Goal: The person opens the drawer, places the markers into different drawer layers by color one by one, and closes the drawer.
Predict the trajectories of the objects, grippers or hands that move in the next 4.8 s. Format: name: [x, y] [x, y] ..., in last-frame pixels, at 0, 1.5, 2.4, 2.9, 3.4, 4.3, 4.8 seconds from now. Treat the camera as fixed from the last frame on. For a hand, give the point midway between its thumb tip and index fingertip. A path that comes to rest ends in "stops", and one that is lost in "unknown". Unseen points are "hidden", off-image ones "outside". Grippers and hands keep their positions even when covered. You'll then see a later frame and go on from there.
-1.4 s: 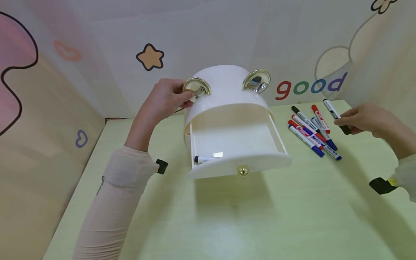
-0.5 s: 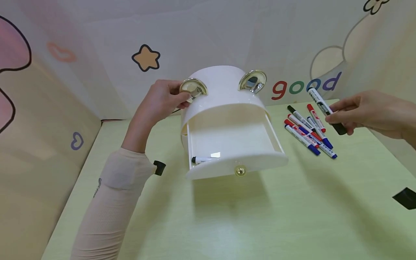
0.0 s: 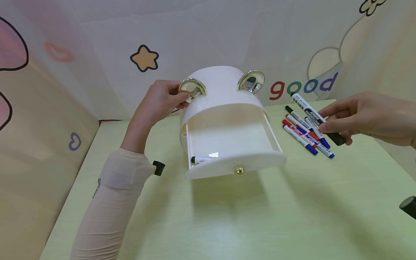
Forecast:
black-capped white marker: [317, 119] [279, 133] [264, 123] [228, 133] stops
right hand: [313, 122] [283, 137] [262, 128] [262, 125] [272, 121] [288, 113] [303, 113]

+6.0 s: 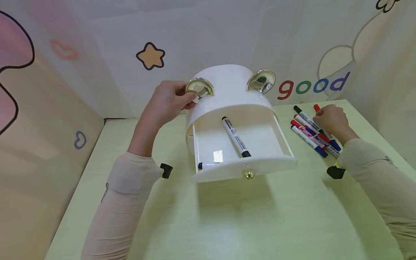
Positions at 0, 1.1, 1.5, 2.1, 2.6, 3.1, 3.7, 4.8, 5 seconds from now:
black-capped white marker: [307, 119] [308, 119] [309, 119] [309, 119] [314, 112] [317, 108] [319, 105] [310, 115] [310, 120]
right hand: [311, 120] [309, 124] [309, 126] [309, 125] [313, 122] [317, 120] [318, 119] [321, 130] [320, 131]

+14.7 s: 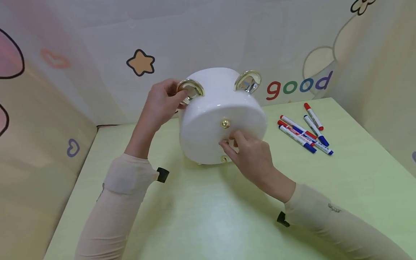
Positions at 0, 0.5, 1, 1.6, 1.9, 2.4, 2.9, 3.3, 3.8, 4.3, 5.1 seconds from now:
white rectangular drawer with gold knob: [221, 144] [223, 144] [224, 146] [227, 152] [229, 155] [231, 159] [233, 163] stops
right hand: [227, 144] [225, 144] [225, 147] [230, 164] [232, 171] [236, 179] [238, 187] [237, 187] [251, 181] [300, 139] [302, 124]

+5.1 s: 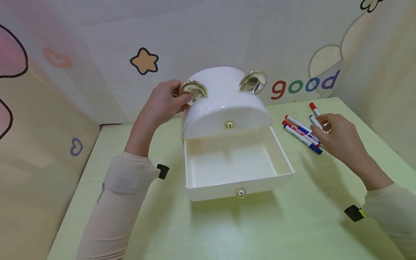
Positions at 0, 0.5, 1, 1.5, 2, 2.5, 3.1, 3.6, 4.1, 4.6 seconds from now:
blue-capped white marker: [303, 139] [303, 139] [298, 137] [298, 138] [299, 142] [300, 147] [308, 149] [316, 149] [318, 150] hidden
right hand: [307, 125] [298, 130] [294, 135] [293, 137] [292, 142] [292, 144] [297, 145] [302, 142] [303, 142] unknown

